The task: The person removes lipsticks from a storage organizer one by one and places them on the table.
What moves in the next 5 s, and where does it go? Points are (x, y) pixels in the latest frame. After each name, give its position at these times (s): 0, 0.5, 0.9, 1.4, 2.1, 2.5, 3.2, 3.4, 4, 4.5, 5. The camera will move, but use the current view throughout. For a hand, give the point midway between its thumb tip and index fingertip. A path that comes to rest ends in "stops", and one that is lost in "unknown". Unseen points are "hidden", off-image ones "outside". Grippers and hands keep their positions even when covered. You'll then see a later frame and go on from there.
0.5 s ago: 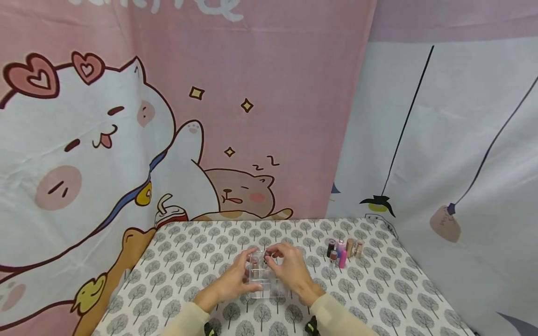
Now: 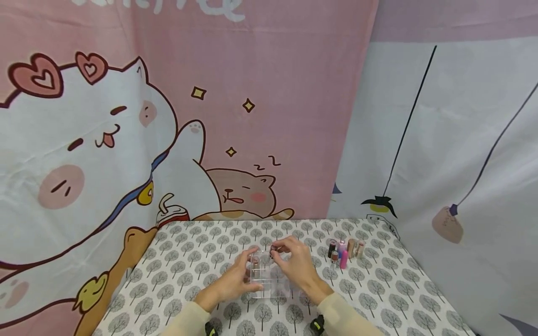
reddish-brown lipstick with clear cap: (273, 254) (283, 251) (291, 249) (305, 246) (325, 242) (336, 239) (353, 239) (355, 241) (354, 250) (354, 255) (354, 257)
right hand: (278, 251) (288, 247) (297, 246) (312, 241) (332, 238) (345, 236) (361, 236) (363, 238) (363, 247) (362, 252) (362, 255)

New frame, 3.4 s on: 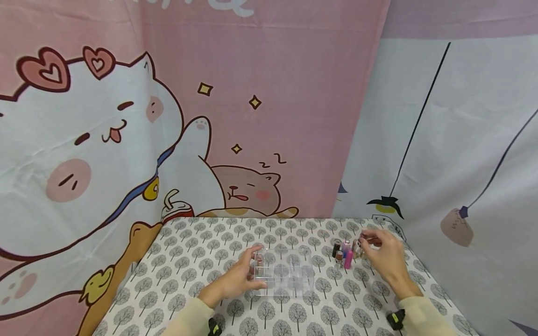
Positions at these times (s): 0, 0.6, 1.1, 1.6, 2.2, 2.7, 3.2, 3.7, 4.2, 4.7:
reddish-brown lipstick with clear cap: (361, 242) (359, 251) (358, 256) stops
right hand: (368, 239) (368, 248) (367, 253) (367, 256) (366, 255) (370, 249) (366, 245) (360, 242) (349, 244) (333, 244)

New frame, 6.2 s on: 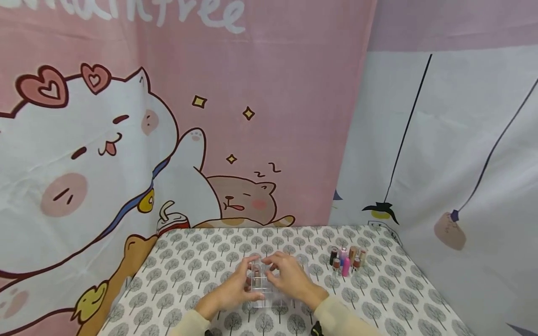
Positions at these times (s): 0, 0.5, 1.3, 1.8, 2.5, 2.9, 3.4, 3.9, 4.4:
nude pink lipstick in clear tube: (256, 270) (256, 270) (256, 269) (255, 269) (256, 269) (256, 269) (257, 268) (260, 267) (270, 263)
right hand: (270, 269) (264, 271) (262, 272) (262, 272) (263, 270) (263, 268) (264, 266) (266, 262) (276, 260)

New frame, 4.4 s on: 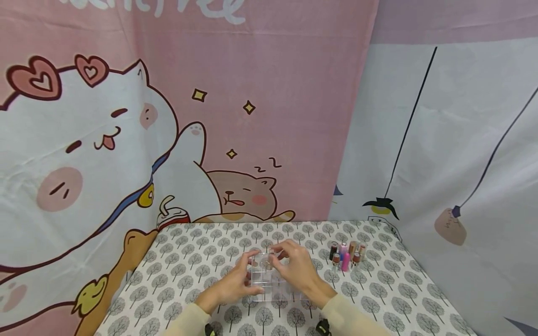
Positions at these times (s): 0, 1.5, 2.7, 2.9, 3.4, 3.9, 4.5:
nude pink lipstick in clear tube: (271, 259) (305, 247) (340, 242) (346, 241) (356, 239) (366, 243) (368, 250)
right hand: (277, 255) (313, 242) (349, 237) (354, 235) (367, 233) (377, 235) (378, 244)

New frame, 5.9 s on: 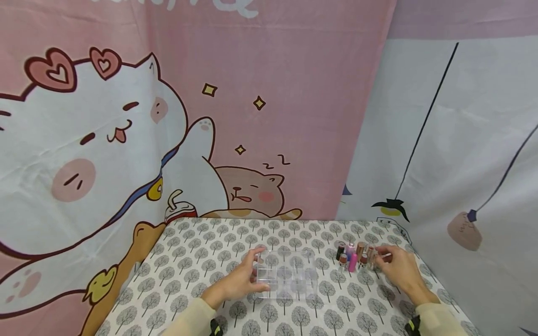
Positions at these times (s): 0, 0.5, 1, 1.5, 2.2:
right hand: (383, 255) (382, 254) (383, 252) (382, 250) (366, 253)

